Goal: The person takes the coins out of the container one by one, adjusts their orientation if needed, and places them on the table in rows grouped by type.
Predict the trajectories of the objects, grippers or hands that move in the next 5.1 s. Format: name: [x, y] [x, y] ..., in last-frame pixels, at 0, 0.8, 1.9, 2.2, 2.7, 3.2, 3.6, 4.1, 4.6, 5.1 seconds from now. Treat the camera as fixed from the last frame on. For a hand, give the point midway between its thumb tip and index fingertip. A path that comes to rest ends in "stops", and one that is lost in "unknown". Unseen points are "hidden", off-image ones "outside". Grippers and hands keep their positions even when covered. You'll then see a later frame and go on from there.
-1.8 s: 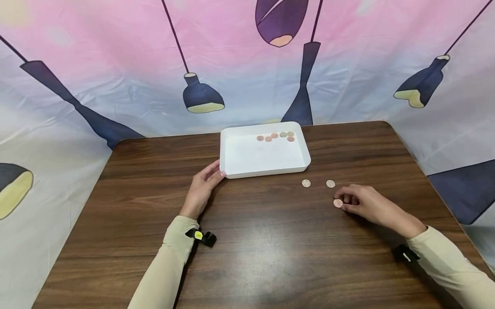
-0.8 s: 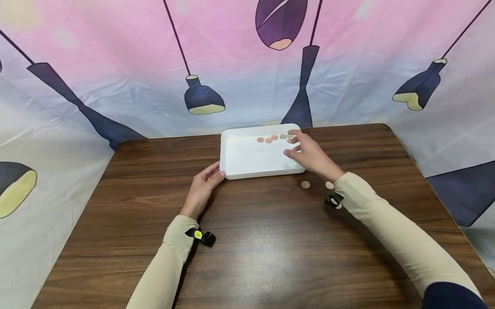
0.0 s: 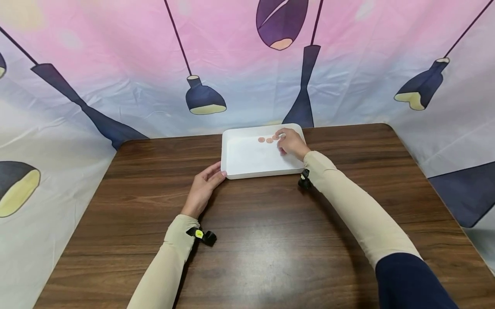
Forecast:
copper coin: [275, 137] [274, 149] [271, 153] [269, 151] [270, 150] [272, 150] [271, 150] [286, 156] [313, 177] [314, 195]
right hand: [271, 139] [269, 151] [264, 150] [263, 151] [265, 150] [266, 148] [266, 149] [281, 156] [308, 178] [308, 196]

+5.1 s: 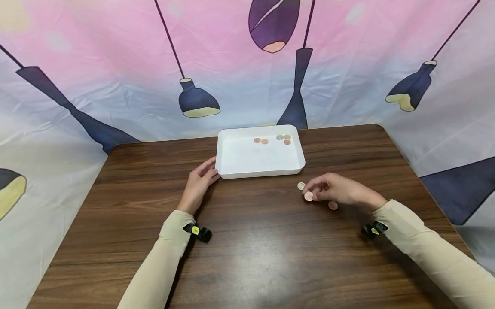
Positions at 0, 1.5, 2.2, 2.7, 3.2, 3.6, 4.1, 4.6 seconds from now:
copper coin: [309, 197] [307, 207] stops
silver coin: [280, 137] [280, 137] [280, 137] [280, 137] [275, 145] [271, 152] [269, 155] [264, 154]
right hand: [303, 197] [301, 210] [284, 157] [270, 139] [268, 143] [263, 156] [265, 153] [258, 154]

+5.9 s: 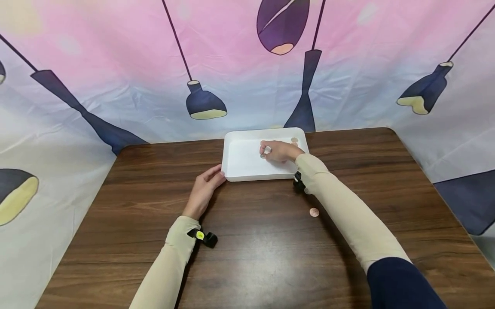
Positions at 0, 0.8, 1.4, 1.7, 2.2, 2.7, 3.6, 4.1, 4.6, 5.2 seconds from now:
silver coin: [263, 155] [265, 161] [266, 160] [267, 157] [274, 161] [288, 166] [290, 185] [285, 189] stops
right hand: [257, 157] [256, 158] [259, 157] [260, 155] [268, 157] [284, 166] [285, 185] [281, 189] [278, 191] [285, 161]

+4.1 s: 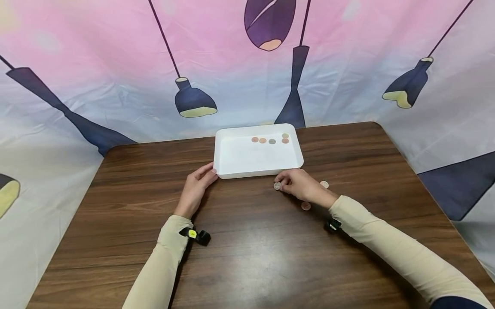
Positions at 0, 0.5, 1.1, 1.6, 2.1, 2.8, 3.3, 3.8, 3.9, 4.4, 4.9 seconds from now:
silver coin: [272, 142] [272, 142] [272, 142] [272, 142] [269, 144] [259, 156] [256, 159] [254, 154] [254, 154] stops
right hand: [272, 185] [270, 187] [276, 157] [268, 145] [265, 144] [255, 156] [251, 158] [247, 155] [247, 155] [250, 155] [253, 153]

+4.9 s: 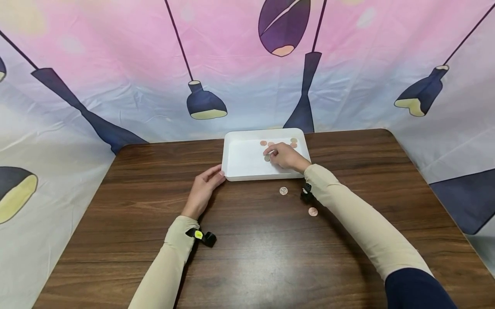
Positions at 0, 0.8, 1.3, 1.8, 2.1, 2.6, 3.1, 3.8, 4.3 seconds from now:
silver coin: [267, 157] [267, 158] [268, 165] [264, 178] [258, 187] [256, 192] stops
right hand: [262, 155] [261, 158] [262, 167] [259, 180] [253, 189] [253, 191] [253, 193] [253, 189] [265, 157]

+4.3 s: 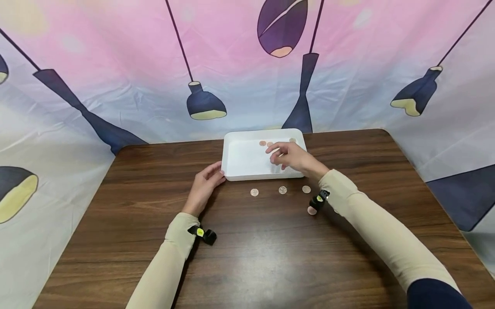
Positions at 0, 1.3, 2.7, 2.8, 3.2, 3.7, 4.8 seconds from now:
copper coin: [270, 144] [270, 144] [266, 161] [266, 161] [266, 160] [267, 158] [278, 163]
left hand: [217, 167] [216, 150] stops
right hand: [264, 157] [265, 144] [260, 162] [259, 161] [259, 160] [258, 158] [272, 163]

